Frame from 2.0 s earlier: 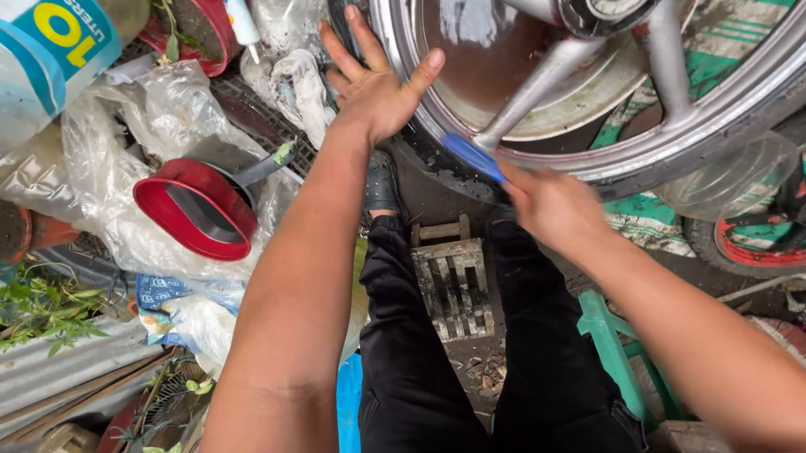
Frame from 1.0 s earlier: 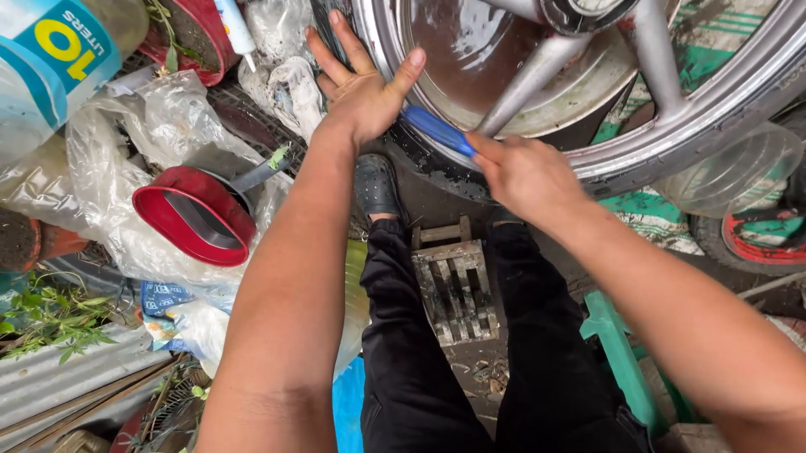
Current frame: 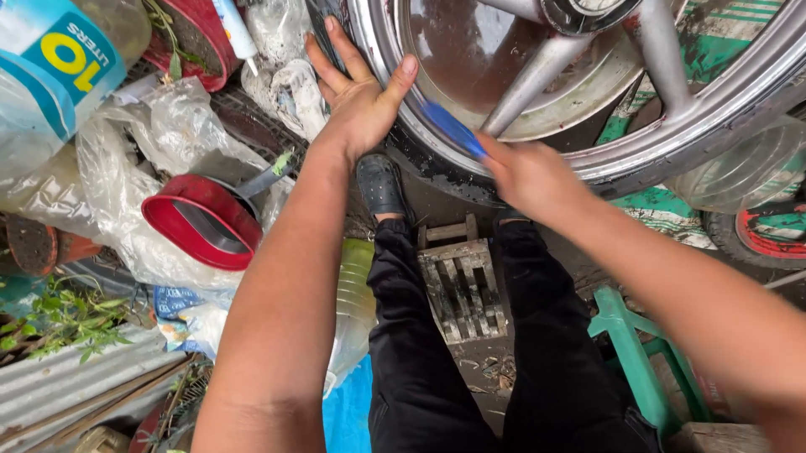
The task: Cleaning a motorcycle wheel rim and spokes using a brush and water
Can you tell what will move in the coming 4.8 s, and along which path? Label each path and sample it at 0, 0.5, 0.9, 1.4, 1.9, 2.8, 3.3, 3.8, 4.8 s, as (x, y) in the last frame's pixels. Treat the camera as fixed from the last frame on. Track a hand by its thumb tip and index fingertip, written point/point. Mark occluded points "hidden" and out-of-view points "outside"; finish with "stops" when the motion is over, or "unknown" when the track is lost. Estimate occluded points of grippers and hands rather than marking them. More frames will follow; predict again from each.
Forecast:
blue scrub brush: (466, 138) (504, 162) (508, 164) (573, 161) (518, 155) (484, 154) (483, 157) (473, 152) (546, 164)
silver five-spoke motorcycle wheel: (592, 8) (592, 10) (590, 3) (583, 13) (580, 11) (578, 8) (573, 14) (572, 23) (538, 7)
left hand: (411, 59)/(324, 25) (413, 64)/(325, 29) (416, 63)/(324, 28) (417, 66)/(321, 30) (417, 67)/(321, 29) (416, 65)/(318, 25) (412, 65)/(317, 25) (414, 66)/(317, 25) (286, 28)/outside
right hand: (488, 161)/(479, 130) (523, 183)/(511, 149) (526, 189)/(517, 150) (592, 183)/(575, 151) (556, 173)/(540, 146) (521, 175)/(512, 153) (523, 174)/(508, 155) (508, 173)/(500, 147) (557, 178)/(577, 181)

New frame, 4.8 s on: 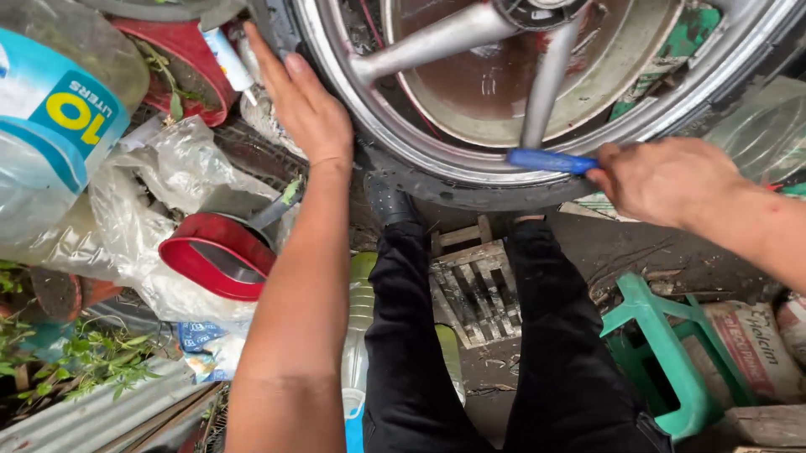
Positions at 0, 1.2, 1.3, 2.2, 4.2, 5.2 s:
blue scrub brush: (564, 162) (404, 122) (448, 146) (509, 158) hidden (581, 74)
silver five-spoke motorcycle wheel: (542, 6) (535, 14) (533, 17) (540, 27) outside outside
left hand: (289, 57)/(246, 26) (299, 61)/(260, 37) (301, 61)/(262, 35) (305, 61)/(268, 41) (312, 53)/(269, 23) (424, 41)/outside
right hand: (577, 177)/(598, 176) (426, 149)/(449, 155) (464, 160)/(484, 158) (538, 168)/(570, 172) unknown

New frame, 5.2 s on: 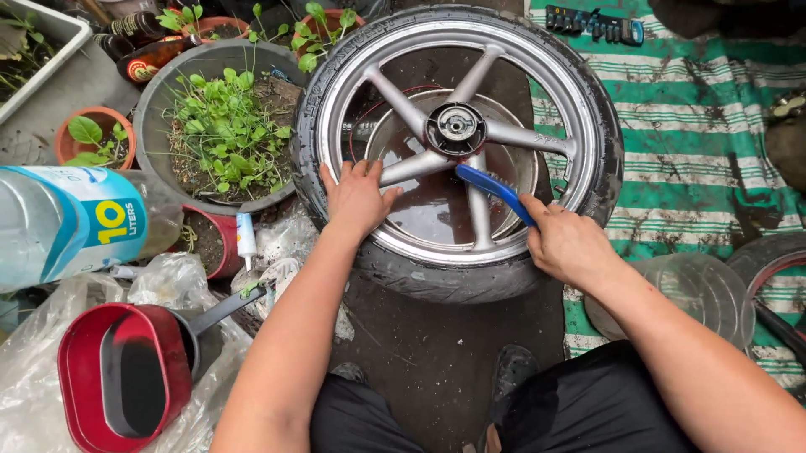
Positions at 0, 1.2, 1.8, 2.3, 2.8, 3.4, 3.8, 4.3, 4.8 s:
blue scrub brush: (504, 194) (443, 164) (426, 147) (433, 149) (459, 160) (510, 192) (573, 188) (578, 179) (591, 164)
wet brown rag: hidden hidden hidden hidden hidden hidden hidden (434, 221) (488, 157)
left hand: (394, 190)/(378, 166) (403, 187)/(385, 163) (402, 190)/(386, 164) (399, 192)/(385, 164) (403, 194)/(385, 163) (386, 179)/(383, 158) (452, 225)/(453, 184) (452, 217)/(433, 195) (490, 172)/(506, 158)
right hand: (534, 232)/(522, 199) (465, 206)/(460, 176) (446, 191)/(442, 161) (461, 191)/(453, 167) (491, 193)/(477, 167) (532, 220)/(532, 203) (608, 216)/(603, 209) (611, 207)/(600, 202) (623, 197)/(610, 196)

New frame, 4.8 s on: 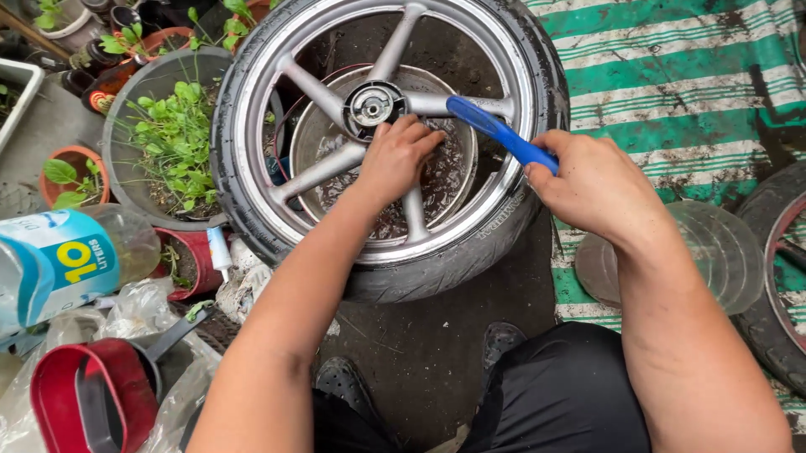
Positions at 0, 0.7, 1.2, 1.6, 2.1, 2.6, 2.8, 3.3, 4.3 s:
blue scrub brush: (501, 133) (515, 121) (497, 122) (509, 118) (493, 130) (478, 135) (483, 130) (494, 146) (503, 143)
wet brown rag: (422, 136) (366, 172) (395, 145) (356, 177) (357, 164) (372, 150) (418, 134) (368, 216) (400, 161)
left hand: (427, 151)/(441, 133) (349, 168)/(350, 157) (381, 167)/(395, 146) (339, 165)/(340, 156) (324, 107)/(325, 102) (372, 156)/(375, 147) (420, 147)/(426, 141) (347, 202)/(346, 202) (415, 146)/(405, 135)
right hand: (538, 167)/(533, 166) (546, 157)/(542, 158) (525, 158)/(524, 150) (528, 158)/(533, 143) (516, 168)/(518, 155) (505, 169)/(513, 145) (510, 166)/(517, 142) (519, 172)/(526, 151) (529, 168)/(533, 148)

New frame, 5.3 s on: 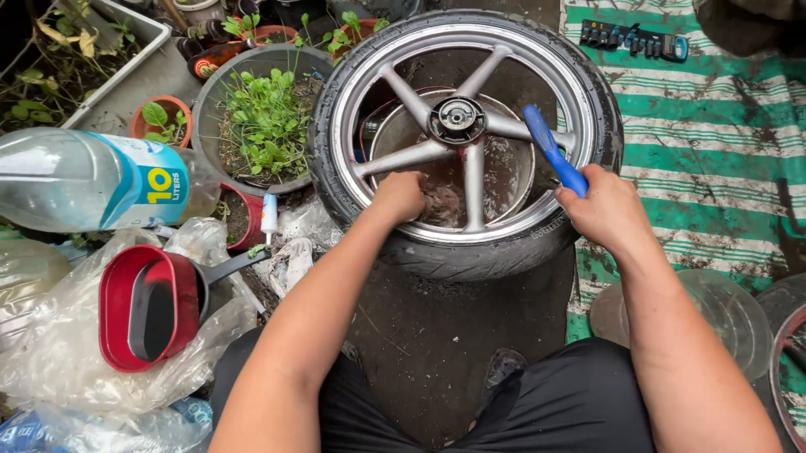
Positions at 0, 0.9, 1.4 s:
blue scrub brush: (554, 154) (636, 166) (653, 187)
left hand: (426, 191)/(427, 184) (446, 287)/(474, 229) (468, 292)/(493, 210)
right hand: (560, 193)/(575, 182) (624, 179)/(623, 194) (646, 177)/(636, 184)

